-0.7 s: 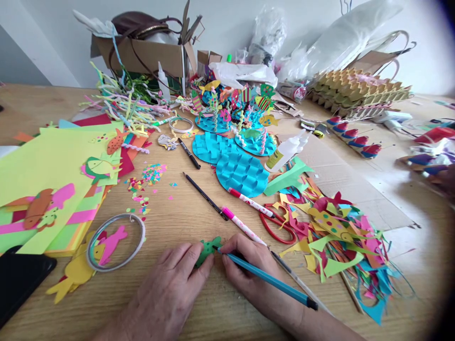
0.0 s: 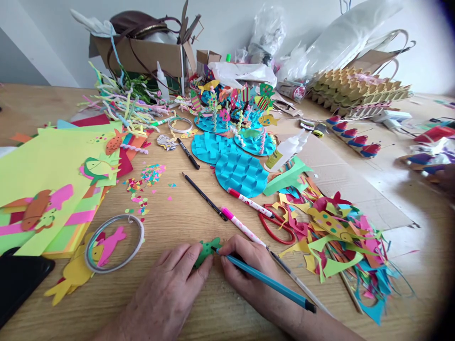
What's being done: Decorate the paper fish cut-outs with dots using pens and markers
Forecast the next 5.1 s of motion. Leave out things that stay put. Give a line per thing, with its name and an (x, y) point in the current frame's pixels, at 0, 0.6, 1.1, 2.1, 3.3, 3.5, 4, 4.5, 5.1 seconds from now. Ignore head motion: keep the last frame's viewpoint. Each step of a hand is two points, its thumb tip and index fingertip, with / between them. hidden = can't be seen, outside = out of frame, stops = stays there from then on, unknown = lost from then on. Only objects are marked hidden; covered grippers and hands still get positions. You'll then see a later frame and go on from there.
green paper fish with dots: (205, 250) (206, 250) (206, 250) (205, 251) (201, 255) (201, 255) (201, 255) (201, 253) (192, 248)
blue marker pen: (267, 280) (267, 281) (266, 281) (265, 280) (280, 297) (274, 313) (268, 290) (270, 292) (271, 295)
left hand: (185, 273)/(213, 256) (186, 274)/(213, 255) (186, 274)/(213, 254) (183, 274)/(213, 256) (179, 249)/(194, 243) (180, 256)/(188, 243) (177, 252)/(193, 243) (177, 250)/(194, 244) (179, 242)/(186, 247)
right hand: (228, 253)/(223, 262) (229, 253)/(224, 262) (228, 253)/(224, 262) (228, 255)/(223, 263) (240, 251)/(228, 256) (248, 263)/(232, 262) (250, 258)/(243, 264) (225, 247)/(219, 244) (223, 254)/(221, 257)

